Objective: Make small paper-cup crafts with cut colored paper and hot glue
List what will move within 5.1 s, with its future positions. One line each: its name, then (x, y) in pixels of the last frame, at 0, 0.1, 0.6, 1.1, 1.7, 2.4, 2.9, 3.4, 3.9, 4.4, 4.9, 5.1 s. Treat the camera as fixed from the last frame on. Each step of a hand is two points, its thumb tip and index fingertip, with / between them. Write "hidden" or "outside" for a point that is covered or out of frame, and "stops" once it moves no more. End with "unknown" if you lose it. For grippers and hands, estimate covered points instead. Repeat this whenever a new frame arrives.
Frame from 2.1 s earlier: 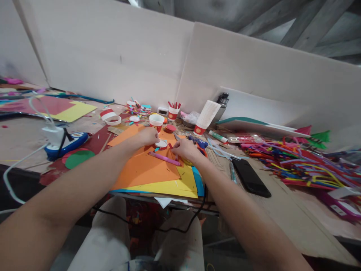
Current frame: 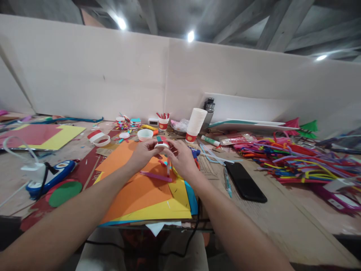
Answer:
paper cup base craft with teal paper: (161, 144) (160, 143) (153, 143) (145, 143) (147, 145) (160, 154) stops
red marker: (168, 168) (168, 168) (168, 168) (168, 168) (168, 168) (181, 156) (181, 160) stops
left hand: (167, 148)/(164, 149) (163, 145)/(162, 146) (156, 142)/(157, 141) (149, 141)/(151, 139) (154, 138)/(156, 140) (168, 150)/(168, 149) (169, 153)/(171, 149) (167, 153)/(172, 148) stops
right hand: (167, 147)/(166, 142) (175, 142)/(174, 138) (188, 142)/(185, 144) (171, 163)/(166, 164) (170, 156)/(168, 158) (169, 150)/(170, 147) (168, 151)/(169, 149) stops

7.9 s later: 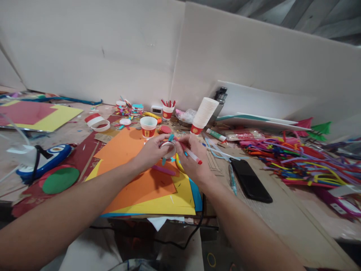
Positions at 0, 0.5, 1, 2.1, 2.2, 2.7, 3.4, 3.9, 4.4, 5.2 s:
paper cup base craft with teal paper: (168, 148) (168, 148) (168, 148) (168, 149) (168, 149) (168, 149) (168, 150) (168, 149) (168, 149) (152, 132)
red marker: (190, 152) (190, 152) (190, 152) (189, 153) (189, 153) (189, 153) (191, 153) (191, 152) (191, 152) (173, 153)
left hand: (176, 146)/(179, 139) (176, 147)/(179, 139) (176, 147)/(179, 139) (176, 148)/(178, 139) (176, 148)/(178, 139) (176, 149)/(179, 140) (176, 147)/(179, 139) (176, 147)/(179, 139) (176, 147)/(179, 140) (157, 128)/(156, 123)
right hand: (177, 143)/(179, 144) (177, 143)/(179, 143) (177, 143)/(179, 143) (176, 144)/(177, 143) (176, 144)/(177, 143) (176, 144)/(178, 143) (177, 143)/(179, 143) (177, 143)/(180, 143) (177, 143)/(180, 145) (169, 148)/(164, 146)

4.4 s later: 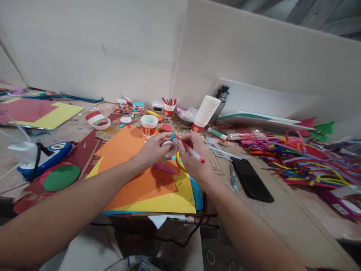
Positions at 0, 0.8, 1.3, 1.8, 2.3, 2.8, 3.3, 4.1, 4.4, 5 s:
paper cup base craft with teal paper: (169, 148) (153, 130) (153, 129) (160, 134) (165, 139) (163, 136) (165, 136) (176, 143) (176, 142) (166, 136)
red marker: (192, 151) (174, 151) (173, 155) stops
blue hot glue gun: hidden (198, 145) (198, 144) (198, 143) (197, 142) (198, 142) (205, 149) (205, 149) (205, 149) (199, 143)
left hand: (177, 145)/(180, 138) (158, 127)/(157, 121) (157, 126)/(158, 123) (167, 133)/(164, 128) (168, 140)/(168, 132) (169, 132)/(168, 130) (163, 130)/(169, 131) (173, 136)/(179, 137) (175, 135)/(179, 135) (174, 140)/(174, 132)
right hand: (178, 142)/(181, 143) (169, 146)/(165, 144) (181, 138)/(177, 133) unknown

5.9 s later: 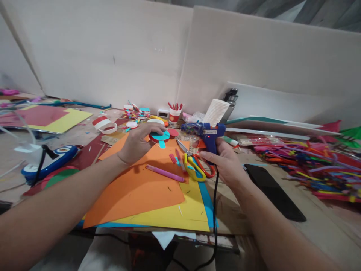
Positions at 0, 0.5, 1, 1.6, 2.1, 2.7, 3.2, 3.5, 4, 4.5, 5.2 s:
paper cup base craft with teal paper: (160, 135) (159, 135) (160, 136) (159, 136) (160, 138) (159, 137) (157, 133) (155, 131) (159, 133) (161, 140) (163, 141)
blue hot glue gun: (208, 133) (204, 137) (203, 138) (202, 139) (203, 141) (210, 145) (213, 153) stops
small red paper piece: hidden hidden hidden hidden hidden hidden hidden (172, 156) (172, 156) (176, 141) (175, 140)
left hand: (161, 138)/(163, 136) (162, 136)/(162, 135) (162, 136)/(163, 136) (159, 137)/(161, 138) (158, 137)/(162, 140) (165, 138)/(164, 135) (163, 135)/(162, 131) (160, 131)/(157, 127) (164, 136)/(161, 131) (165, 140)/(163, 137) (167, 144)/(165, 141)
right hand: (199, 151)/(200, 138) (196, 152)/(197, 145) (197, 152)/(197, 146) (197, 153)/(200, 148) (198, 153)/(195, 144) (208, 150)/(207, 152) (185, 152)/(183, 156) (173, 157)/(178, 159) (174, 156)/(175, 158) (182, 143)/(177, 143) (182, 141)/(176, 141)

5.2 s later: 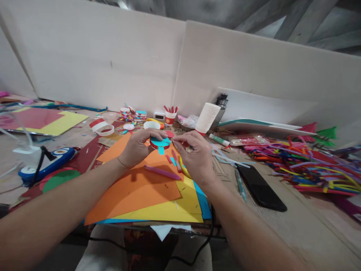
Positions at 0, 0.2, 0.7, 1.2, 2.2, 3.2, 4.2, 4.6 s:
paper cup base craft with teal paper: (160, 142) (160, 142) (159, 143) (160, 142) (163, 145) (158, 140) (156, 135) (155, 132)
blue hot glue gun: (206, 152) (206, 152) (206, 152) (206, 152) (206, 152) (206, 152) (207, 142) (203, 128)
left hand: (164, 144)/(162, 141) (164, 144)/(162, 141) (163, 144)/(162, 141) (166, 145)/(164, 141) (170, 148)/(166, 144) (164, 141)/(163, 139) (159, 136)/(158, 134) (150, 135)/(155, 132)
right hand: (177, 141)/(172, 141) (176, 142)/(170, 141) (175, 145)/(168, 145) (173, 146)/(168, 141) (170, 147)/(170, 146) (176, 142)/(179, 140) (202, 146)/(203, 145) (194, 139)/(196, 131)

